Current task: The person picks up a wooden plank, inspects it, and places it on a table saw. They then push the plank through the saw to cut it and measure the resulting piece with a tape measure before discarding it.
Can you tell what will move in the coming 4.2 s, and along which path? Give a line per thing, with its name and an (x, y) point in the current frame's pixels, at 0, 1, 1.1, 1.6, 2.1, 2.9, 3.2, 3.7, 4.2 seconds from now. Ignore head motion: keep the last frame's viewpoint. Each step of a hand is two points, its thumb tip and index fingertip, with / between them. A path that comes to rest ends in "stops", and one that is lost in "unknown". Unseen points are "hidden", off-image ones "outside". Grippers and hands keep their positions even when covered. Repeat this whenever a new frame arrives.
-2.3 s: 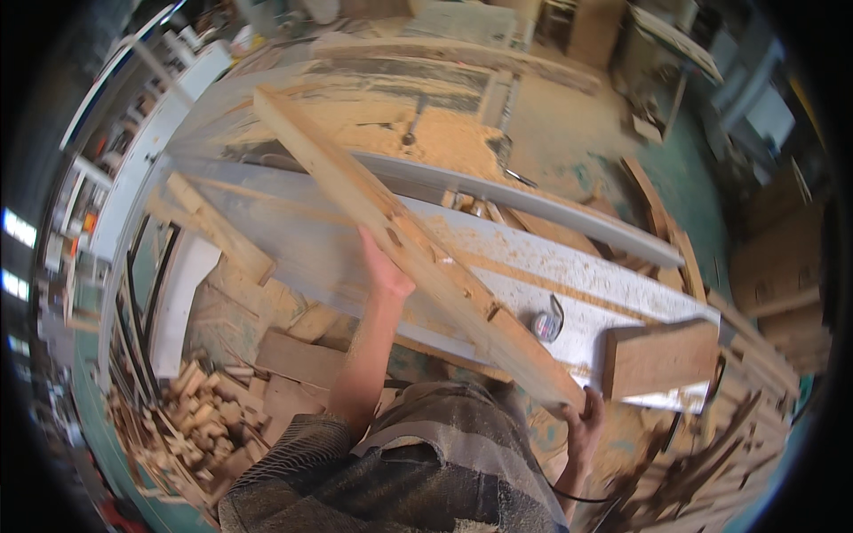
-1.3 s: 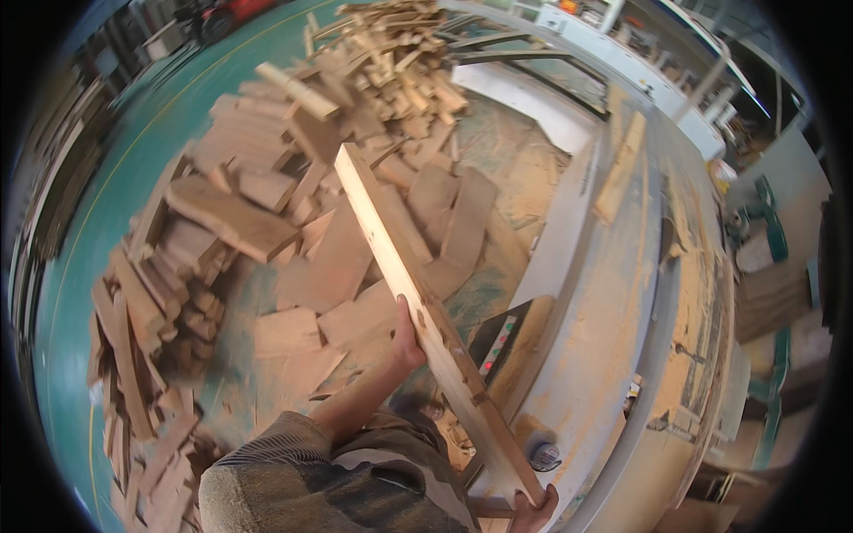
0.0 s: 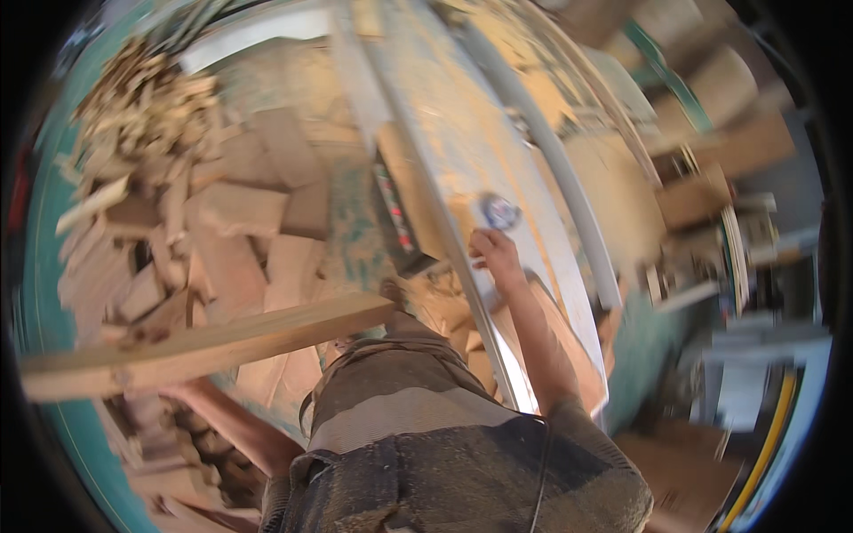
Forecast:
long light wooden plank with a knot: (187, 356) (164, 342) (194, 346) (257, 341) (261, 346) (256, 353) stops
blue and silver tape measure: (498, 212) (514, 227) (493, 235) (312, 328) (263, 365) (369, 304) (367, 304) (363, 304) (279, 309)
left hand: (127, 387)/(127, 337) (147, 347)/(175, 333) (172, 354)/(203, 338) (240, 347)/(266, 340) (251, 363)/(271, 345) (242, 368)/(278, 363) (239, 368)/(274, 364) (238, 371)/(269, 360) (238, 370)/(280, 359)
right hand: (478, 235)/(474, 239) (503, 231)/(510, 217) (497, 234)/(492, 219) (294, 329)/(291, 317) (257, 383)/(249, 358) (363, 316)/(345, 300) (363, 315)/(343, 298) (358, 314)/(340, 300) (271, 321)/(260, 305)

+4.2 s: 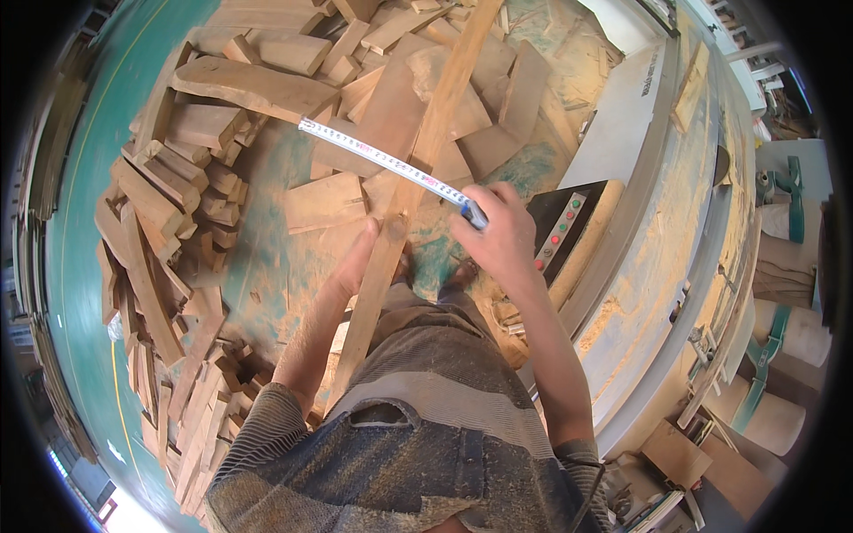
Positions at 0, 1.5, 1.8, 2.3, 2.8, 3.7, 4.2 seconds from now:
long light wooden plank with a knot: (399, 220) (392, 219) (393, 219) (393, 220) (392, 219) (392, 219) (361, 167)
blue and silver tape measure: (475, 215) (451, 206) (451, 206) (451, 206) (450, 206) (450, 205) (491, 267)
left hand: (366, 213)/(407, 242) (357, 217)/(399, 246) (357, 218)/(400, 248) (359, 218)/(400, 245) (359, 217)/(401, 246) (356, 215)/(399, 244) (337, 214)/(347, 205)
right hand: (464, 218)/(471, 196) (440, 209)/(448, 187) (442, 209)/(449, 187) (442, 209)/(450, 188) (443, 209)/(448, 187) (442, 208)/(450, 189) (495, 259)/(488, 241)

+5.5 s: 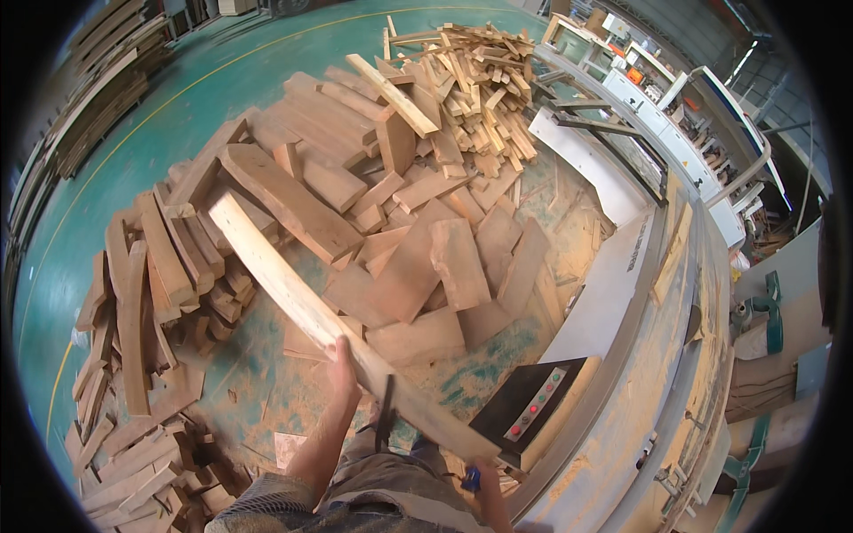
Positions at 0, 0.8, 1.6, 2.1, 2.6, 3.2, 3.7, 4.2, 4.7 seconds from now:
long light wooden plank with a knot: (340, 340) (420, 105) stops
blue and silver tape measure: (472, 478) (475, 280) (469, 466) (471, 463) (495, 440) (521, 386) (504, 370) (468, 300) (412, 219)
left hand: (340, 339)/(342, 345) (377, 222)/(357, 207) (315, 380)/(308, 380) (316, 369)/(310, 369) (328, 360)/(315, 360) (451, 371)/(440, 370) (433, 346)/(426, 355) (463, 276)/(468, 281) (425, 215)/(417, 217)
right hand: (477, 460)/(474, 461) (462, 255)/(480, 242) (470, 453)/(472, 454) (477, 444)/(475, 446) (504, 422)/(500, 427) (525, 370)/(520, 375) (505, 352)/(499, 357) (478, 296)/(473, 274) (470, 174)/(470, 174)

